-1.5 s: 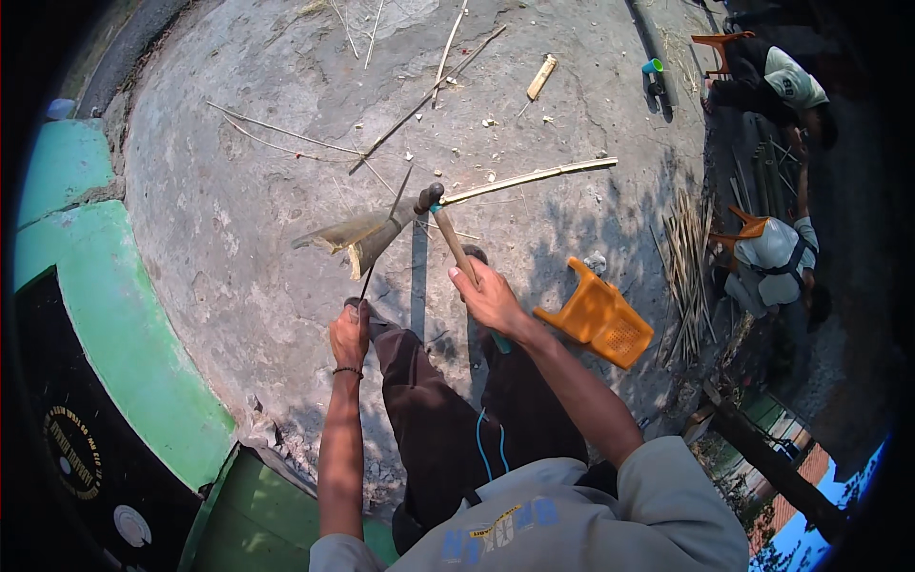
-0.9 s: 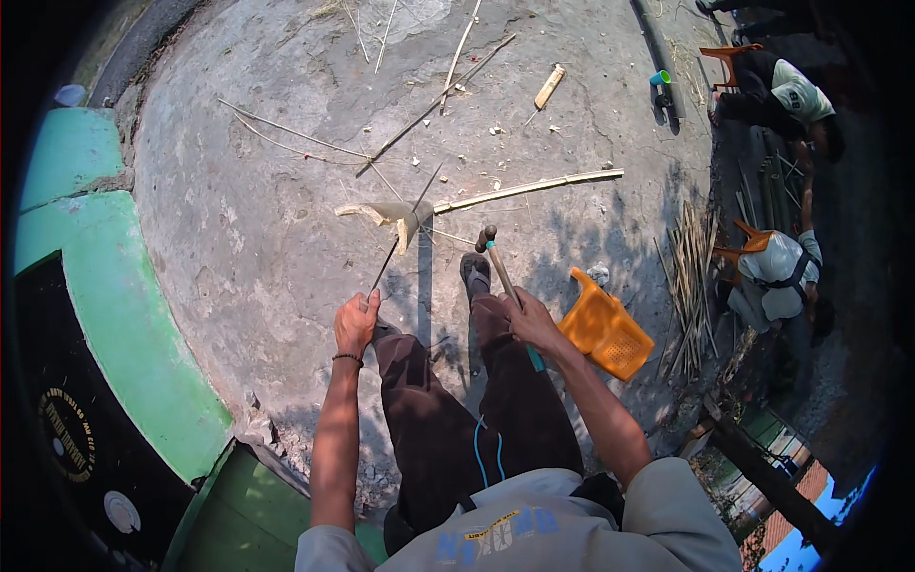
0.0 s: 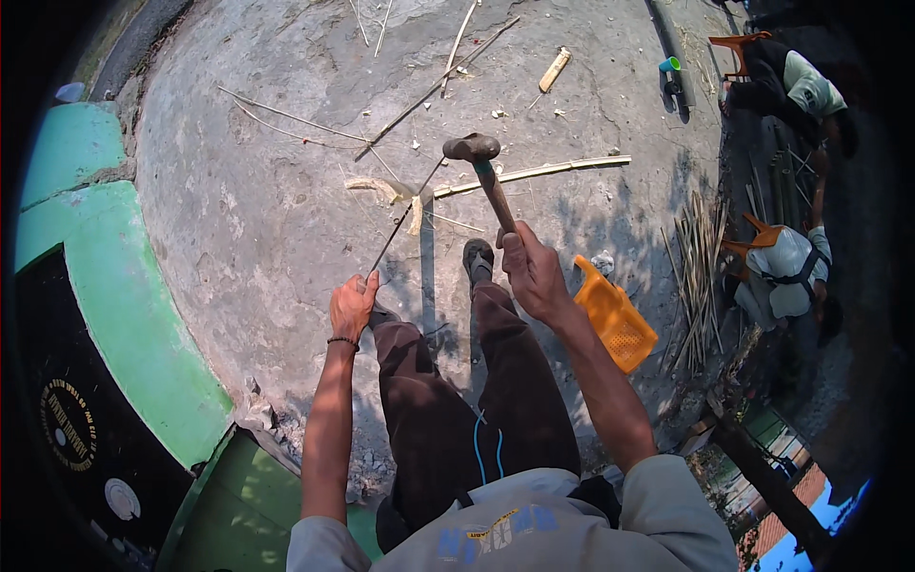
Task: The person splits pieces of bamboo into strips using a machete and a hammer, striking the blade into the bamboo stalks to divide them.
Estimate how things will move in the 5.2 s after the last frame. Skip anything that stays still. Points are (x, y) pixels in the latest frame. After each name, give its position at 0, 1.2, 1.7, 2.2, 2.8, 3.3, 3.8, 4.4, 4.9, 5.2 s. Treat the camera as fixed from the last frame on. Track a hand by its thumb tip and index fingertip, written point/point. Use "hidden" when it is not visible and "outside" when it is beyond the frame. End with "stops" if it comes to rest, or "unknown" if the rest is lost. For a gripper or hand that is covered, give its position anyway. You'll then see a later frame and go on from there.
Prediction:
hammer with wooden and teal handle: (495, 197) (556, 201) (614, 250) (656, 279) (640, 275) (482, 218) (539, 195) (489, 208) (491, 204) (488, 194)
machete: (400, 223) (407, 223) (417, 213) (414, 206) (407, 211) (393, 230) (401, 226) (404, 227) (407, 225) (395, 224)
wide split bamboo section: (380, 189) (420, 180) (419, 174) (399, 167) (399, 167) (420, 156) (445, 149) (450, 161) (453, 151) (436, 145)
left hand: (376, 269)/(362, 290) (382, 266)/(367, 285) (391, 264)/(376, 285) (384, 260)/(367, 282) (379, 260)/(364, 282) (379, 256)/(364, 275) (387, 250)/(372, 272) (387, 259)/(371, 281) (388, 255)/(371, 280) (380, 254)/(363, 280)
right hand: (500, 238)/(501, 244) (563, 217)/(527, 254) (627, 294)/(586, 379) (668, 312)/(640, 398) (654, 298)/(629, 388) (474, 237)/(482, 245) (512, 222)/(506, 238) (479, 219)/(487, 230) (480, 215)/(486, 227) (477, 212)/(477, 231)

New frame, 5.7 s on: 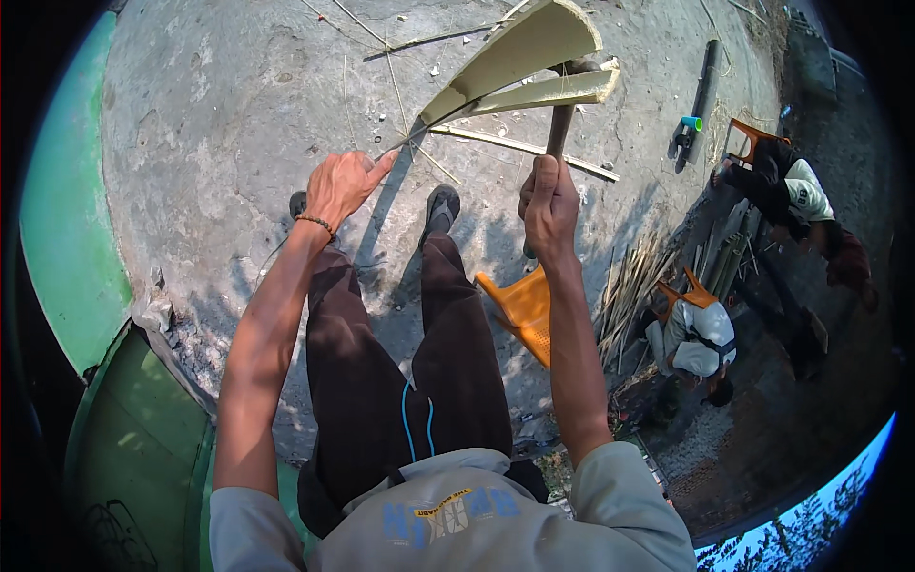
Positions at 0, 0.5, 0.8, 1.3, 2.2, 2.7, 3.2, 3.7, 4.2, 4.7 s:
hammer with wooden and teal handle: (558, 136) (583, 135) (524, 132) (508, 139) (479, 166) (497, 131) (552, 127) (486, 152) (482, 154) (469, 161)
machete: (417, 133) (416, 133) (413, 130) (413, 114) (419, 147) (406, 143) (412, 140) (427, 131) (422, 131) (436, 143)
wide split bamboo section: (512, 54) (503, 60) (469, 53) (448, 29) (511, 64) (447, 94) (453, 102) (537, 27) (517, 23) (565, 97)
left hand: (397, 155)/(356, 179) (389, 153)/(348, 177) (383, 152)/(343, 173) (388, 146)/(350, 167) (400, 162)/(365, 189) (396, 160)/(366, 187) (407, 145)/(374, 172) (415, 148)/(384, 181) (407, 144)/(377, 176) (412, 159)/(378, 185)
right hand: (545, 155)/(530, 176) (554, 160)/(532, 174) (520, 143)/(516, 161) (514, 151)/(506, 171) (477, 193)/(482, 208) (486, 161)/(479, 183) (509, 163)/(496, 177) (490, 171)/(489, 188) (479, 162)/(482, 179) (464, 174)/(462, 194)

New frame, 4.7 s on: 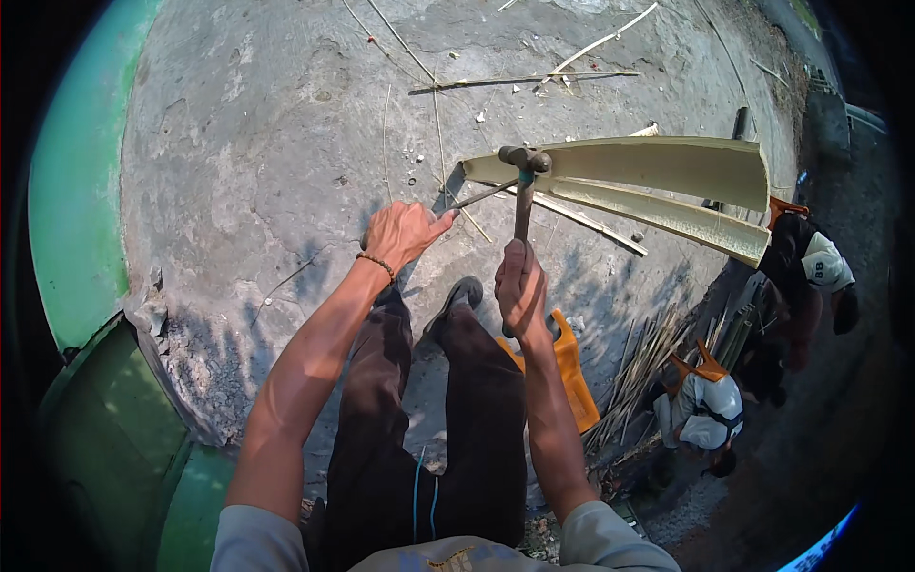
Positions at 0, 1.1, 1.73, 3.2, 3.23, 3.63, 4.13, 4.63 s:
hammer with wooden and teal handle: (522, 222) (561, 188) (568, 220) (567, 226) (536, 218) (526, 214) (543, 239) (522, 205)
machete: (483, 196) (482, 132) (488, 158) (466, 153) (469, 153) (459, 159) (455, 152) (466, 159)
wide split bamboo section: (629, 163) (512, 138) (524, 147) (495, 156) (498, 153) (491, 153) (482, 161) (489, 160)
left hand: (456, 210)/(412, 233) (412, 133)/(362, 143) (420, 154)/(371, 165) (407, 156)/(366, 167) (408, 156)/(367, 166) (406, 159)/(364, 170) (402, 164)/(364, 172) (413, 166)/(378, 171)
right hand: (516, 237)/(508, 257) (560, 213)/(565, 192) (565, 245)/(582, 212) (541, 236)/(556, 211) (537, 234)/(552, 210) (531, 224)/(538, 199) (544, 224)/(559, 201) (516, 224)/(527, 201)

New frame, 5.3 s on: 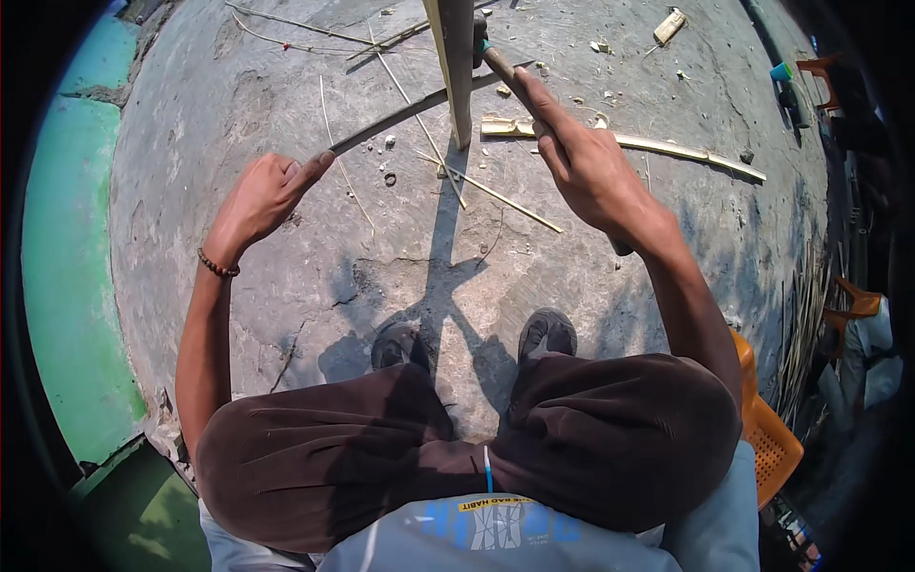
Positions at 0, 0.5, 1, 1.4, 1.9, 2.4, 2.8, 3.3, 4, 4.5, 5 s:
hammer with wooden and teal handle: (522, 94) (539, 95) (526, 109) (508, 115) (565, 69) (505, 118) (527, 97) (528, 119) (557, 124) (530, 205) (530, 205)
machete: (405, 113) (386, 100) (396, 123) (407, 126) (401, 120) (400, 129) (401, 120) (421, 119) (423, 119) (408, 123) (423, 129)
wide split bamboo section: (455, 69) (446, 81) (442, 82) (435, 81) (429, 67) (419, 67) (434, 72) (459, 77) (463, 69) outside outside
left hand: (318, 151)/(264, 181) (319, 144)/(268, 185) (332, 155)/(281, 189) (334, 167)/(284, 197) (333, 163)/(281, 198) (339, 155)/(284, 190) (336, 160)/(283, 194) (364, 140)/(312, 175) (372, 151)/(308, 182) (377, 136)/(322, 178) (389, 158)/(356, 201)
right hand: (541, 130)/(528, 70) (549, 141)/(550, 70) (542, 155)/(542, 109) (520, 156)/(523, 134) (559, 100)/(552, 80) (516, 140)/(523, 140) (526, 124)/(533, 126) (530, 141)/(543, 141) (546, 141)/(553, 150) (618, 48)/(630, 20) unknown

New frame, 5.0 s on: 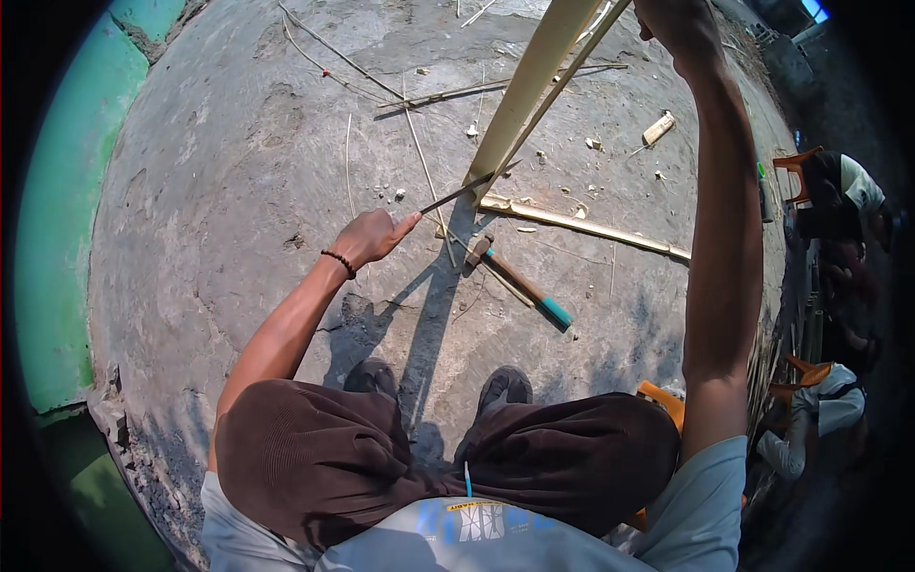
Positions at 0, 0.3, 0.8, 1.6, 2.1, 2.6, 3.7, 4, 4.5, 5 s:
hammer with wooden and teal handle: (515, 280) (515, 280) (515, 280) (582, 210) (562, 195) (555, 190) (523, 298) (526, 337) stops
wide split bamboo section: (523, 89) (519, 98) (541, 114) (544, 132) (538, 138) (539, 164) (571, 139) stops
left hand: (420, 214)/(377, 241) (424, 228)/(389, 257) (420, 238)/(382, 264) (410, 235)/(369, 259) (401, 234)/(366, 261) (413, 235)/(374, 261) (415, 240)/(377, 271) (421, 235)/(383, 263) (404, 231)/(372, 259) (394, 225)/(356, 251)
right hand: outside outside (535, 257)/(546, 235) (584, 228)/(591, 223) (551, 230)/(570, 201) (546, 221)/(556, 201) (520, 304)/(515, 304) (534, 350)/(533, 350) (556, 243)/(562, 234) (530, 252)/(544, 238)

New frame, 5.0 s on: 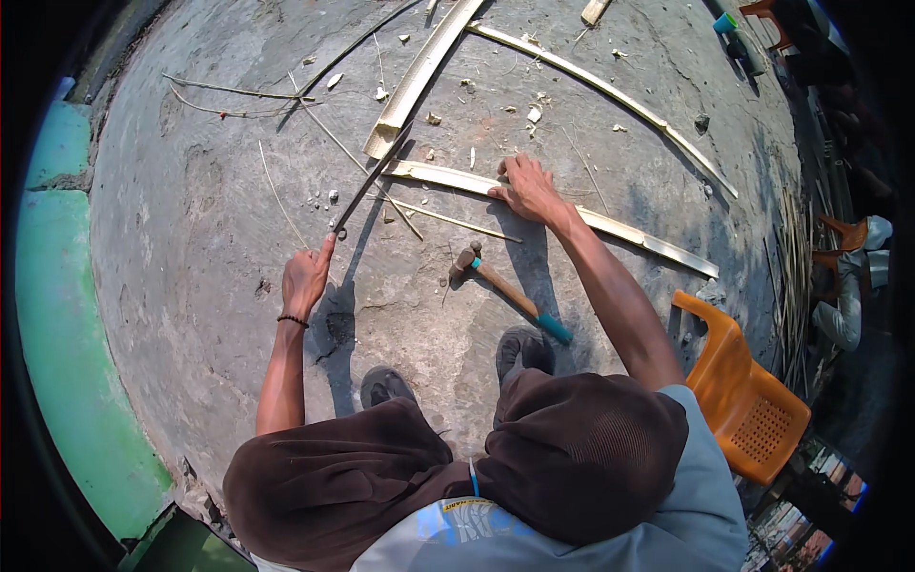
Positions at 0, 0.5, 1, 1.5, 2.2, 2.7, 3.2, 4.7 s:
machete: (369, 183) (346, 178) (356, 171) (360, 185) (336, 224) (401, 179) (464, 214) (532, 229)
flat bamboo strip: (560, 210) (552, 204) (590, 240) (681, 96) (633, 139) stops
left hand: (333, 233)/(313, 273) (314, 224)/(297, 264) (327, 209)/(305, 247) (325, 229)/(312, 272) (313, 293)/(314, 325) (407, 264)/(420, 272) (454, 295)/(446, 290) (390, 220)/(379, 216)
right hand: (491, 193)/(502, 172) (487, 181)/(485, 174) (547, 220)/(551, 209) (680, 105)/(682, 95) (408, 130)/(422, 127) (420, 312)/(412, 277) (591, 183)/(594, 174) (525, 287)/(514, 297)

